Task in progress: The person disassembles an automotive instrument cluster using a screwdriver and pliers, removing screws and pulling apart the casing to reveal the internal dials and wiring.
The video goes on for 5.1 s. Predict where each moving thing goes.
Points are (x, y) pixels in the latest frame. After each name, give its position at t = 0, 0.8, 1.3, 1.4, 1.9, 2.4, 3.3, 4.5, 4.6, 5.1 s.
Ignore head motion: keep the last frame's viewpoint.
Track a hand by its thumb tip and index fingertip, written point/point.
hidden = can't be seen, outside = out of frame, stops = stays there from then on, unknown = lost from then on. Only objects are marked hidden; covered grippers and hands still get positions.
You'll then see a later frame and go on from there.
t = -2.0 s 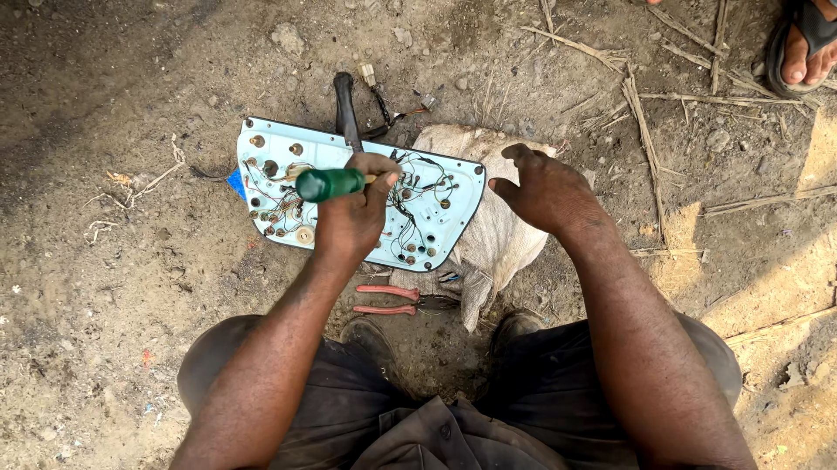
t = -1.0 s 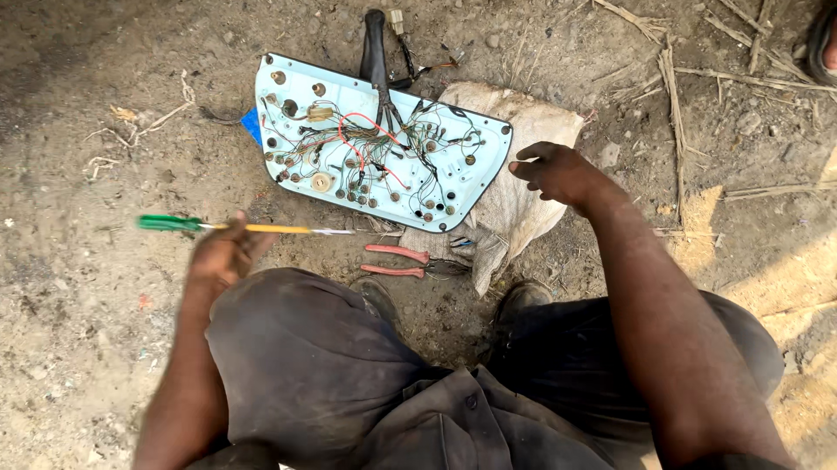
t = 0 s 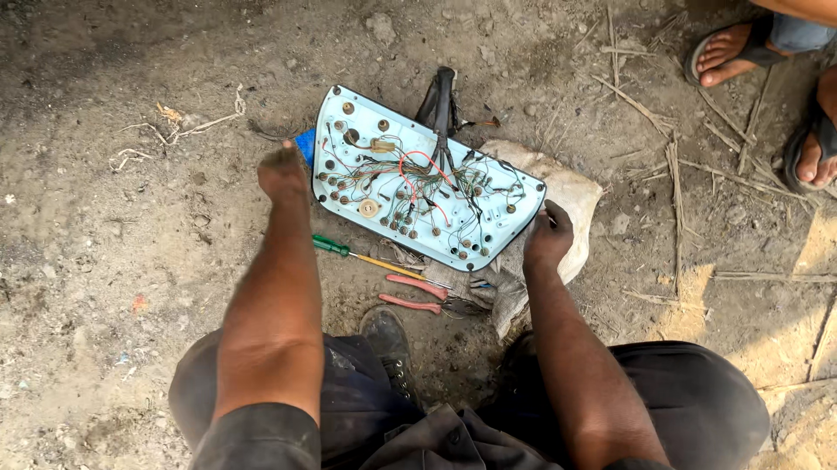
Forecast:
left hand: (290, 140)/(297, 162) (301, 167)/(312, 181) (298, 174)/(316, 175) (297, 174)/(316, 173) (296, 180)/(320, 168) (294, 182)/(317, 169) (298, 178)/(320, 165) (303, 174)/(322, 165) stops
right hand: (541, 215)/(543, 205) (510, 233)/(494, 228) (511, 232)/(489, 222) (511, 232)/(489, 222) (512, 230)/(489, 220) (512, 230)/(491, 219) (537, 205)/(513, 194) (536, 204)/(520, 195) (539, 203)/(521, 195) (544, 204)/(525, 194)

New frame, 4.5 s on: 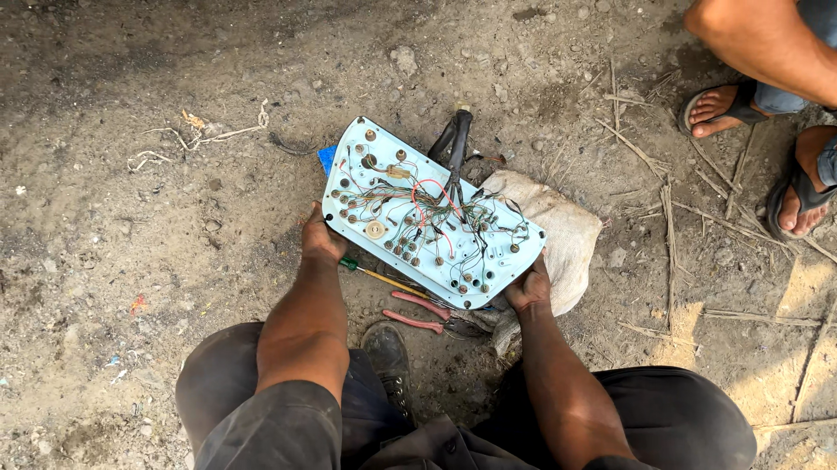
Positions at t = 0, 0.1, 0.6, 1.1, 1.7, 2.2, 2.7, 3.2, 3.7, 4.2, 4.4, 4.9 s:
left hand: (314, 203)/(332, 196) (315, 203)/(333, 196) (318, 200)/(330, 196) (322, 202)/(327, 199) (317, 203)/(328, 193) (317, 198)/(323, 187) (317, 194)/(328, 183) (316, 195)/(327, 184) (322, 199)/(332, 186) (323, 195)/(335, 183) (323, 195)/(334, 185) (328, 185)/(332, 197)
right hand: (536, 247)/(521, 237) (539, 245)/(522, 237) (543, 246)/(525, 236) (546, 248)/(530, 238) (542, 244)/(525, 232) (527, 243)/(522, 233) (542, 253)/(533, 245) (500, 277)/(502, 261) (491, 281)/(489, 265) stops

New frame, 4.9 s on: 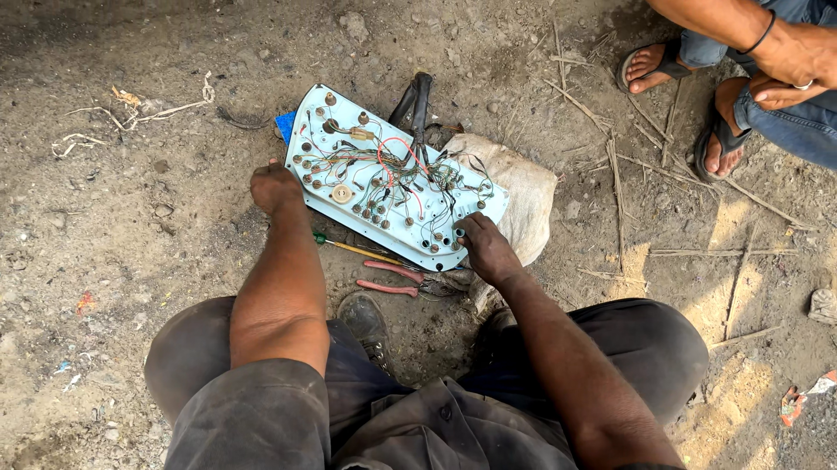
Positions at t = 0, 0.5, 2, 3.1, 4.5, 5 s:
light blue instrument cluster housing with dials and wiring: (392, 179) (391, 179) (383, 163) (392, 155) (395, 140) (395, 135)
left hand: (272, 161)/(279, 174) (270, 159)/(275, 175) (286, 114)/(269, 126) (294, 128)/(291, 128) (443, 215)/(425, 197) (397, 216)/(388, 198)
right hand: (458, 238)/(456, 226) (459, 239)/(458, 227) (437, 266)/(439, 187) (464, 237)/(441, 162) (482, 198)/(450, 133) (486, 180)/(464, 120)

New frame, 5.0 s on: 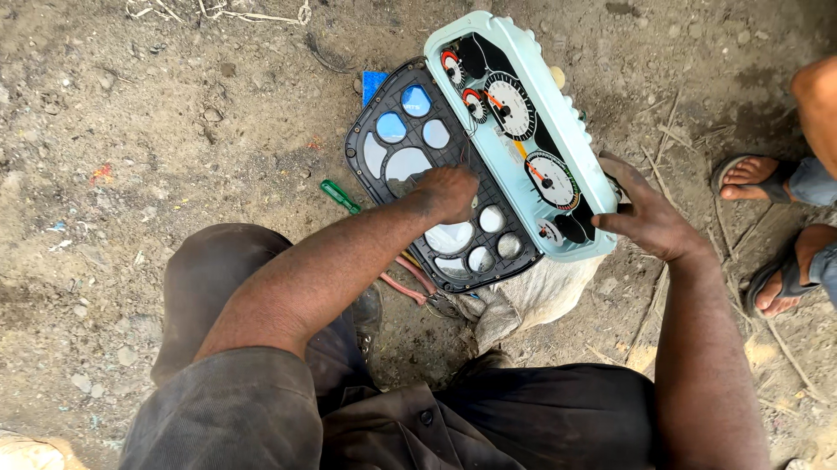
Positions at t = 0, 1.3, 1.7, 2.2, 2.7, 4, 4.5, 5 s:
light blue instrument cluster housing with dials and wiring: (521, 137) (534, 121) (539, 123) (544, 121) (545, 123) (547, 125) (548, 126) (506, 112)
left hand: (464, 211)/(462, 188) (479, 102)/(476, 103) (478, 85)/(474, 79) (494, 57)/(496, 56) (489, 44)/(495, 45) (486, 47)/(490, 37) (485, 48)/(481, 47) (361, 38)/(351, 19)
right hand: (588, 225)/(593, 159) (615, 195)/(633, 150) (625, 192)/(641, 151) (626, 190)/(639, 155) (629, 194)/(642, 157) (627, 201)/(646, 163) (622, 200)/(643, 161) (657, 243)/(691, 195)

